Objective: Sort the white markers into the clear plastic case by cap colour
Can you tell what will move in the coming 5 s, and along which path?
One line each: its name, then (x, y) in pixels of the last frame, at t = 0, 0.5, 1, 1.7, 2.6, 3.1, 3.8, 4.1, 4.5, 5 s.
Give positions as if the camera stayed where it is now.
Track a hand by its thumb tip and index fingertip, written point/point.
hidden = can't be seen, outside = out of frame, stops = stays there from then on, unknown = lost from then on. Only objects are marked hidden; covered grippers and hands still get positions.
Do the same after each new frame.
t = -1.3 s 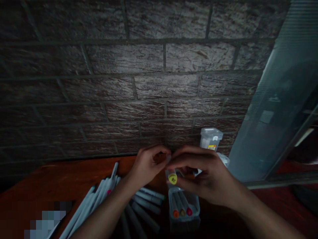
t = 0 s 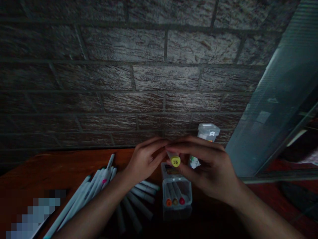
white marker with yellow cap ends: (173, 158) (176, 150) (172, 143) (180, 143) (183, 134) (185, 135) (182, 136) (194, 150) (217, 201) (218, 206)
left hand: (166, 150)/(173, 147) (167, 149)/(172, 145) (168, 147)/(166, 139) (166, 149)/(166, 147) (166, 147)/(166, 142) (165, 146)/(166, 139) (164, 144)/(164, 139) (172, 152)/(174, 146) (183, 180)/(190, 177) (186, 186)/(192, 183)
right hand: (174, 162)/(163, 152) (179, 158)/(172, 146) (183, 150)/(182, 143) (184, 149)/(184, 140) (195, 129)/(194, 127) (203, 136)/(201, 127) (200, 141)/(198, 131) (218, 163)/(214, 150) (276, 237)/(256, 231) outside/(257, 237)

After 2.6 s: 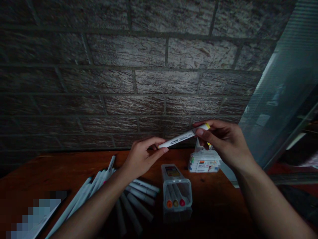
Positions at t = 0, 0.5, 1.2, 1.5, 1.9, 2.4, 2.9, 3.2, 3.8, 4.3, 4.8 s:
white marker with yellow cap ends: (183, 137) (186, 138) (182, 139) (194, 152) (216, 201) (217, 207) (233, 230) (209, 220) (189, 209) (187, 199) (186, 196)
left hand: (167, 149)/(167, 145) (166, 148)/(167, 141) (165, 147)/(165, 141) (172, 154)/(174, 148) (184, 181)/(190, 179) (186, 187)/(192, 184) (190, 192)/(196, 180) (183, 178)/(188, 176) (186, 180)/(189, 182) (184, 179)/(188, 183) (183, 178)/(187, 182)
right hand: (195, 132)/(194, 130) (202, 139)/(200, 130) (200, 144)/(198, 134) (217, 165)/(213, 153) (271, 235)/(251, 228) outside/(254, 236) outside outside (197, 224)/(192, 230) (191, 222)/(185, 202) (194, 213)/(188, 214)

